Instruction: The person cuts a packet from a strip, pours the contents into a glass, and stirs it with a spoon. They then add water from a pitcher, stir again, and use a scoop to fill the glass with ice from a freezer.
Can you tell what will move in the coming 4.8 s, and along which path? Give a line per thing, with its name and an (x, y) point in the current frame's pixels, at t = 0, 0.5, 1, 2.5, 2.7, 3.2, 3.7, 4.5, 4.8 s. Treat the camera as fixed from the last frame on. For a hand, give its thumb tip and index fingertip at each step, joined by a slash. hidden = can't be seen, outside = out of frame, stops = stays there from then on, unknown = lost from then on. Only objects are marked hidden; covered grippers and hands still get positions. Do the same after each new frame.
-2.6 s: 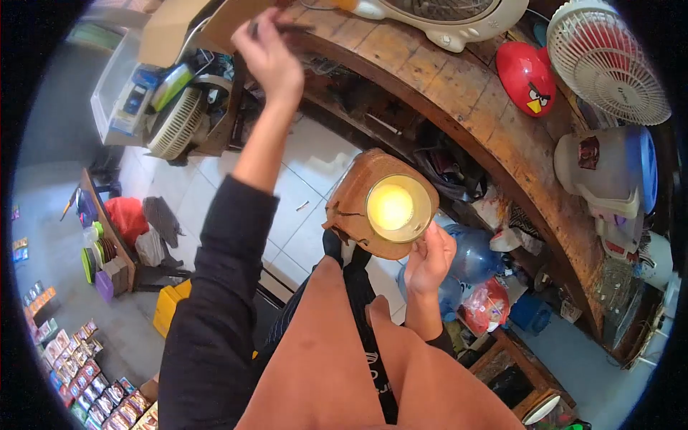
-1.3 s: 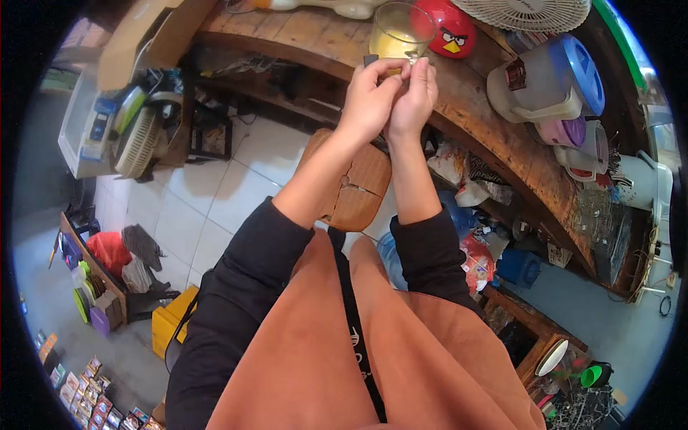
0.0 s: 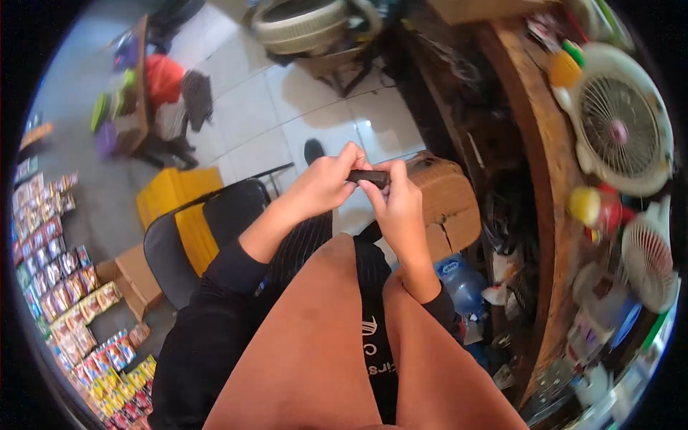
small black-handled knife: (368, 176) (187, 24) outside hidden hidden hidden hidden hidden hidden
left hand: (351, 181)/(357, 160) (166, 56)/(161, 52) outside outside outside outside stops
right hand: (368, 179)/(383, 169) (189, 24)/(192, 25) outside outside outside outside outside outside outside

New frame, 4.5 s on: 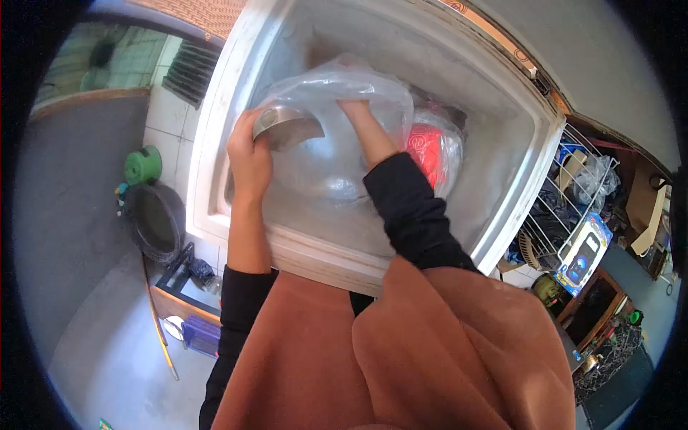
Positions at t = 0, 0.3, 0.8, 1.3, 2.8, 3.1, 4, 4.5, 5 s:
metal ice scoop: (288, 127) (288, 129) (287, 127) (289, 123) (281, 123) (272, 123) (336, 163) (293, 173) (307, 150)
clear plastic bag of ice: (339, 131) (336, 126) (336, 130) (334, 131) (329, 133) (329, 126) (338, 129) (341, 114) (348, 98)
left hand: (260, 133)/(269, 108) (265, 127)/(274, 109) (262, 128)/(273, 107) (261, 135)/(271, 110) (257, 134)/(266, 106) (247, 131)/(256, 109) (316, 148)/(320, 145) (275, 162)/(286, 151) (285, 140)/(297, 128)
right hand: (329, 82)/(331, 70) (319, 112)/(319, 110) (334, 124)/(334, 124) (341, 85)/(345, 74) (314, 112)/(313, 102) (305, 127)/(303, 117) (422, 103)/(421, 104) (412, 92)/(414, 96) (406, 97)/(409, 100)

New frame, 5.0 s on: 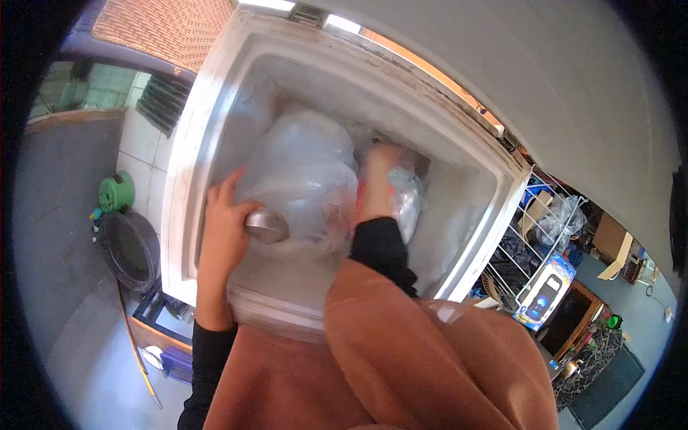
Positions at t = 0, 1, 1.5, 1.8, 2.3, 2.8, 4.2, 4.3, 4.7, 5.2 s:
small black-handled knife: hidden hidden (393, 157) (372, 146) (333, 127) (290, 108) hidden hidden hidden hidden
metal ice scoop: (267, 225) (296, 219) (296, 221) (295, 222) (296, 221) (295, 246) (314, 183) (318, 188) (315, 200) (279, 204)
clear plastic bag of ice: (304, 174) (289, 166) (290, 159) (285, 159) (279, 161) (258, 170) (274, 216) (273, 229) (269, 224) (280, 197)
left hand: (246, 214)/(257, 201) (281, 204)/(286, 201) (278, 204)/(286, 199) (281, 202)/(286, 202) (278, 203)/(285, 201) (288, 220)/(287, 218) (279, 167)/(307, 150) (282, 172)/(311, 155) (288, 185)/(316, 172) (257, 183)/(276, 177)
right hand: (370, 143)/(374, 145) (360, 149)/(358, 147) (375, 148)/(395, 160) (350, 145)/(369, 144) (363, 142)/(371, 139) (287, 112)/(291, 105) (297, 150)/(307, 135) (301, 160)/(312, 142) (301, 177)/(311, 154) (294, 159)/(300, 143)

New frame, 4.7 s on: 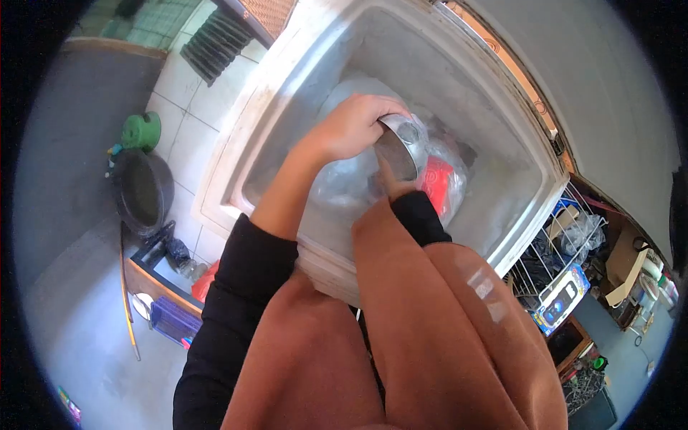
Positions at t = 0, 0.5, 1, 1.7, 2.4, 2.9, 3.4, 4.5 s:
metal ice scoop: (400, 146) (358, 144) (358, 125) (323, 135) (324, 136) (331, 135) (339, 135) (501, 344)
clear plastic bag of ice: (353, 156) (363, 138) (366, 131) (355, 139) (353, 139) (357, 141) (360, 143) (359, 155)
left hand: (375, 126)/(407, 120) (341, 118)/(362, 117) (345, 108)/(351, 96) (312, 112)/(320, 100) (311, 115)/(321, 102) (320, 111)/(325, 99) (330, 111)/(332, 102) (508, 348)/(510, 327)
right hand: (370, 133)/(383, 115) (360, 118)/(369, 105) (336, 114)/(341, 102) (337, 116)/(338, 106) (337, 140)/(338, 132) (365, 121)/(368, 111) (365, 127)/(365, 121) (509, 368)/(506, 358)

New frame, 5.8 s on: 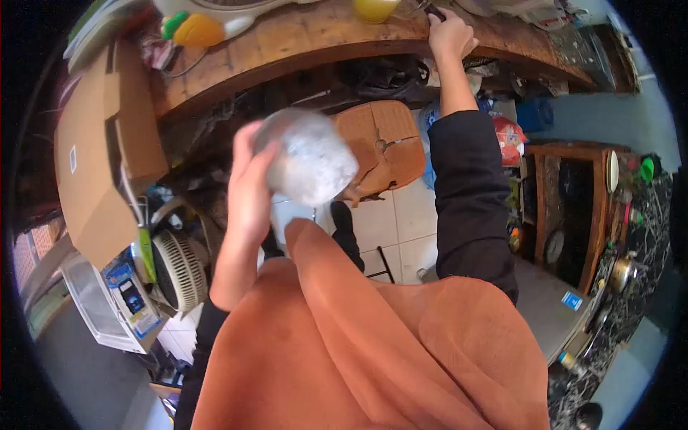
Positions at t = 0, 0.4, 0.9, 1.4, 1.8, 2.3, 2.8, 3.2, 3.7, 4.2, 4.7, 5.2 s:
glass mug of yellow drink: (377, 9) (377, 9) (372, 22) (196, 351) (154, 403) (119, 369) (93, 319) (95, 316) (92, 318) (90, 309) (97, 299) (98, 298)
metal ice scoop: (304, 157) (444, 80) (462, 137) (264, 310) (146, 370) (105, 298) (116, 269) (134, 265) (132, 273) (103, 295) (87, 295) (85, 301)
left hand: (269, 143)/(271, 123) (420, 32)/(418, 31) (384, 39)/(387, 49) (212, 387)/(223, 378) (167, 419)/(174, 420) (125, 383)/(129, 380) (96, 333)/(100, 329) (94, 328)/(98, 323) (93, 330)/(97, 326) (92, 322)/(96, 323) (96, 310)/(101, 314) (98, 310)/(102, 310)
right hand: (430, 16)/(441, 12) (457, 57)/(448, 45) (480, 113)/(471, 101) (235, 292)/(235, 291) (143, 373)/(138, 363) (100, 295)/(99, 290) (113, 267)/(113, 262) (132, 266)/(133, 261) (129, 275)/(131, 272) (98, 290)/(100, 287) (82, 292)/(82, 283) (83, 299)/(82, 291)

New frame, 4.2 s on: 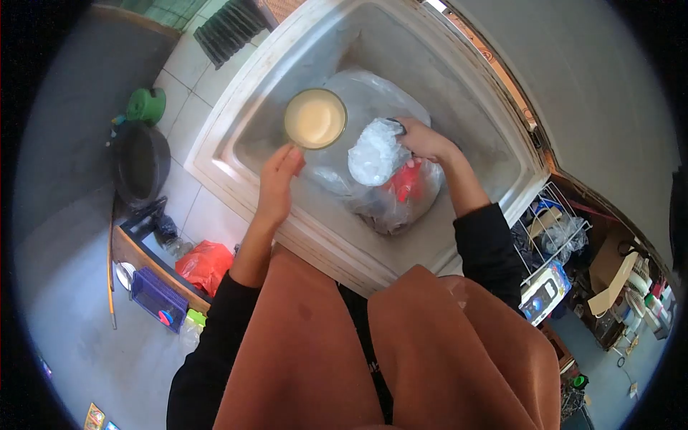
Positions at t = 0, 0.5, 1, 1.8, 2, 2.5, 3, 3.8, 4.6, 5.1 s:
glass mug of yellow drink: (315, 118) (368, 139) (362, 137) (370, 138) (346, 135) (319, 130) (317, 134) (312, 132) (320, 122) (360, 132)
metal ice scoop: (378, 150) (413, 133) (404, 136) (420, 130) (438, 137) (346, 116) (349, 124) (354, 139) (410, 137) (407, 121)
left hand: (294, 149)/(302, 163) (353, 156)/(339, 168) (348, 155)/(341, 161) (345, 156)/(342, 165) (323, 157)/(319, 176) (298, 152)/(308, 161) (296, 157)/(309, 148) (288, 154)/(305, 156) (297, 151)/(306, 163) (338, 153)/(334, 170)
right hand: (398, 141)/(383, 129) (451, 139)/(444, 118) (443, 149)/(440, 127) (456, 150)/(461, 118) (462, 158)/(464, 131) (352, 104)/(354, 100) (343, 127)/(345, 126) (362, 132)/(353, 118) (434, 140)/(426, 125) (448, 141)/(445, 111)

